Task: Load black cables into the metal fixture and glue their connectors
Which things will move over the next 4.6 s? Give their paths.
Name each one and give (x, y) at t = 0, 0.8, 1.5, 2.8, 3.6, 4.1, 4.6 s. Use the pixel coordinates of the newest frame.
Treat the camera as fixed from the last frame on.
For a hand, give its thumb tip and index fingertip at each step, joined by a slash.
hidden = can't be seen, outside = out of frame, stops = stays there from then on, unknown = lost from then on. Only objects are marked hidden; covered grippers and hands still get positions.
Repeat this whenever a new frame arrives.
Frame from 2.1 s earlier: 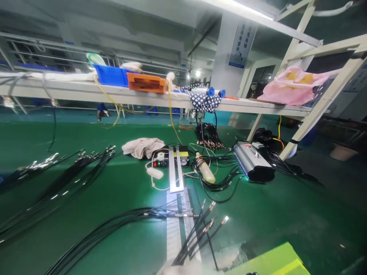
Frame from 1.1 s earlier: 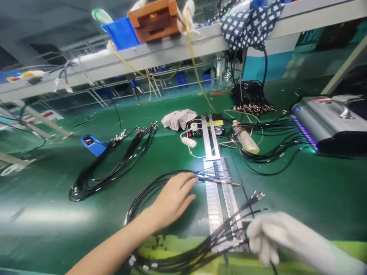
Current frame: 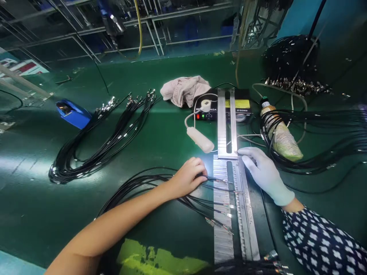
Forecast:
bundle of black cables with metal connectors: (135, 186) (160, 172) (159, 173) (123, 197) (148, 179) (151, 177) (137, 185)
left hand: (208, 176)/(207, 177) (207, 166)/(219, 166) (206, 168)/(217, 165) (208, 184)/(206, 184) (216, 174)/(223, 175) (217, 174)/(222, 175) (221, 175)/(233, 173)
right hand: (247, 154)/(240, 151) (246, 155)/(239, 152) (246, 155)/(238, 153) (247, 176)/(244, 164) (246, 175)/(243, 165) (247, 175)/(242, 165) (250, 180)/(244, 171)

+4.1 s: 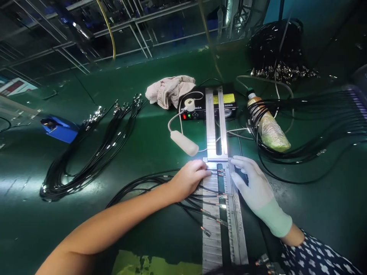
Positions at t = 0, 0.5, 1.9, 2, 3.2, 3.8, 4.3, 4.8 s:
bundle of black cables with metal connectors: (135, 186) (123, 195) (131, 193) (131, 192) (133, 191) (121, 203) (120, 201) (129, 193)
left hand: (205, 174)/(212, 174) (211, 174)/(223, 170) (199, 179)/(201, 179) (200, 179)/(202, 180) (196, 182)/(206, 177) (203, 194)/(205, 192) (201, 186)/(207, 186) (201, 186)/(209, 185)
right hand: (236, 172)/(231, 162) (239, 176)/(233, 167) (243, 182)/(236, 175) stops

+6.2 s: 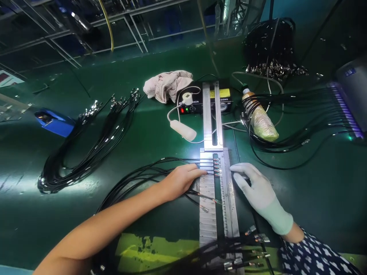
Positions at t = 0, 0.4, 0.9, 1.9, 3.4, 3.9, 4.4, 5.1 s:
bundle of black cables with metal connectors: (129, 182) (129, 181) (115, 191) (122, 186) (122, 188) (115, 196) (122, 188) (125, 186)
left hand: (198, 174)/(207, 174) (195, 178)/(205, 174) (196, 197)/(196, 194) (199, 182)/(202, 183) (209, 182)/(219, 178) (194, 210)/(198, 213) (196, 182)/(199, 184) (197, 186)/(207, 183)
right hand: (237, 173)/(231, 172) (237, 172)/(231, 171) (237, 177)/(231, 175) (237, 174)/(231, 174) (239, 180)/(230, 177) (239, 185)/(231, 184) stops

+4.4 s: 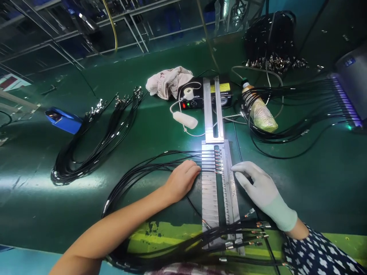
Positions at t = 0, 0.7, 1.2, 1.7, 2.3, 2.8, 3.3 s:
bundle of black cables with metal connectors: (129, 177) (131, 176) (126, 178) (125, 180) (129, 177) (129, 177) (101, 187)
left hand: (198, 172)/(201, 173) (199, 175)/(208, 172) (195, 200)/(202, 191) (202, 177)/(207, 178) (199, 178)/(208, 177) (198, 181)/(206, 175) (199, 248)/(197, 214)

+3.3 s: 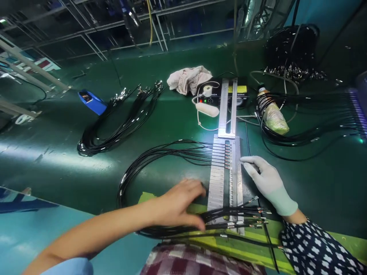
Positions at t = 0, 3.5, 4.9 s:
bundle of black cables with metal connectors: (135, 164) (135, 164) (143, 140)
left hand: (205, 221)/(204, 196) (133, 97)/(137, 99) (209, 163)/(217, 163)

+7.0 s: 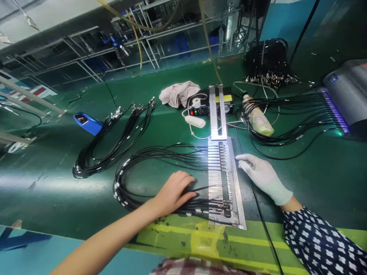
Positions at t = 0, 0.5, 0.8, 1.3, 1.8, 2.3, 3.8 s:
bundle of black cables with metal connectors: (132, 160) (131, 160) (132, 161) (136, 157) (141, 154) (132, 161) (139, 155)
left hand: (196, 193)/(196, 184) (205, 184)/(204, 187) (182, 190)/(185, 187) (202, 176)/(211, 174) (206, 174)/(211, 175) (198, 188)/(202, 182) (203, 178)/(212, 178)
right hand: (241, 164)/(236, 161) (227, 182)/(228, 187) (228, 181)/(229, 188) (242, 161)/(238, 160) (240, 162)/(237, 163) (242, 167)/(239, 167) (236, 166)/(234, 162)

